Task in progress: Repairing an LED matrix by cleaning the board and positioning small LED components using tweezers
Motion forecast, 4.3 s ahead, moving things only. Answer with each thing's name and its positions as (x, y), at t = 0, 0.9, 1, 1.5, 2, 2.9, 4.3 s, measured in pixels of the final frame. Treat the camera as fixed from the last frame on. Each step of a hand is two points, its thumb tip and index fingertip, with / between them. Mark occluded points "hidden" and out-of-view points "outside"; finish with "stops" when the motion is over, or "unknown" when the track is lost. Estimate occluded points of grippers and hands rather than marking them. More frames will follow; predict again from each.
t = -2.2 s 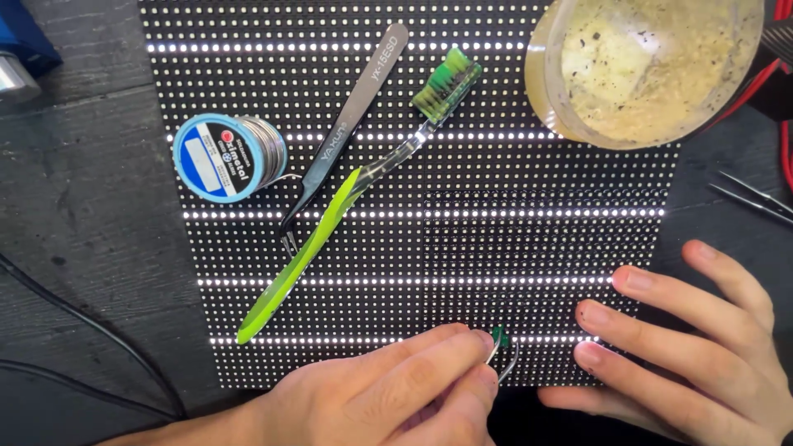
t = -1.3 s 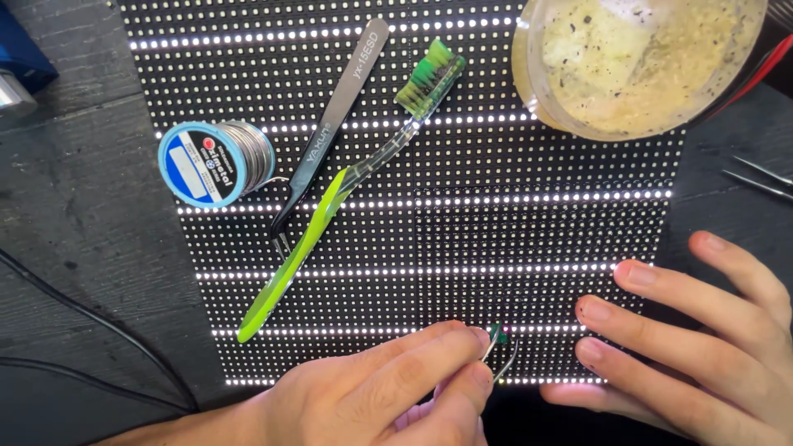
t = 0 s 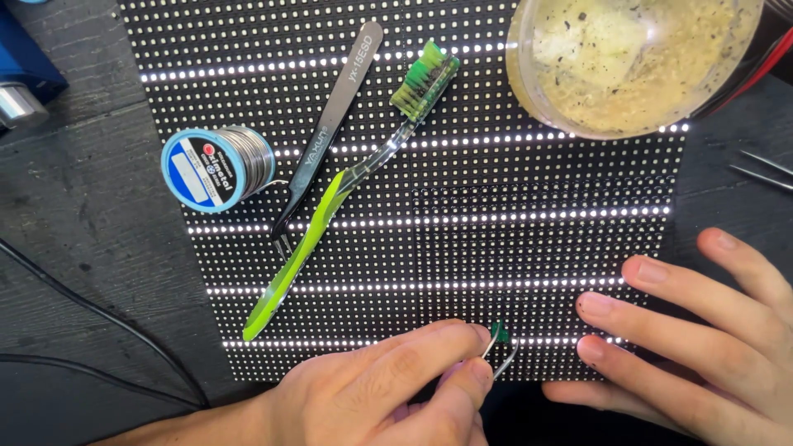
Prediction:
left hand: (485, 398)/(477, 365) (486, 398)/(480, 365) (488, 401)/(480, 367) (488, 401)/(481, 363) (487, 403)/(479, 365) (484, 404)/(475, 365) (488, 416)/(475, 368)

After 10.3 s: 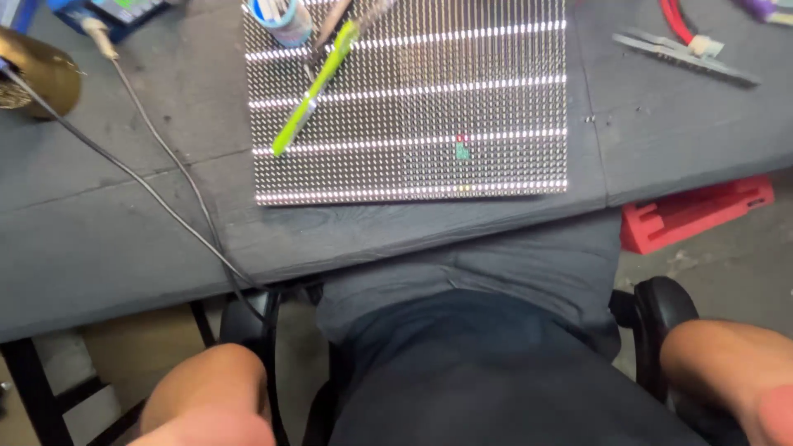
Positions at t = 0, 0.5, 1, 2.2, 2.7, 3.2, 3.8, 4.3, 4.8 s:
silver curved-tip tweezers: hidden hidden outside (395, 17) outside (449, 49) (443, 54) (436, 41) (437, 39)

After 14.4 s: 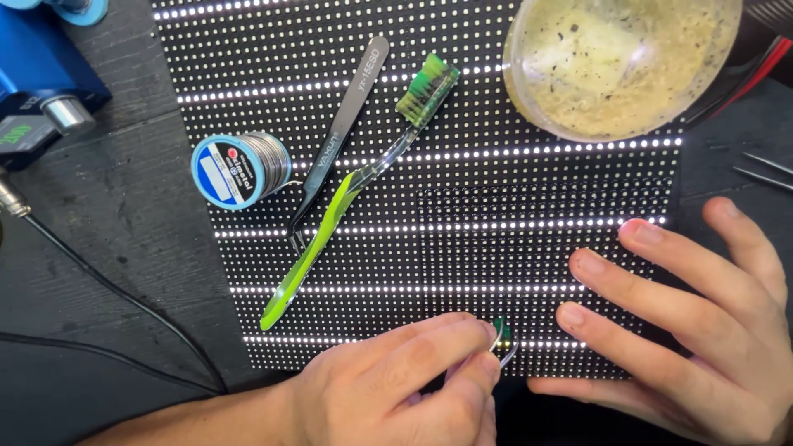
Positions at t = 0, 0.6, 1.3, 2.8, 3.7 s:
silver curved-tip tweezers: (497, 352) (498, 354) (496, 383) outside hidden
left hand: (499, 396)/(483, 368) (498, 396)/(483, 373) (464, 431)/(474, 372) outside unknown

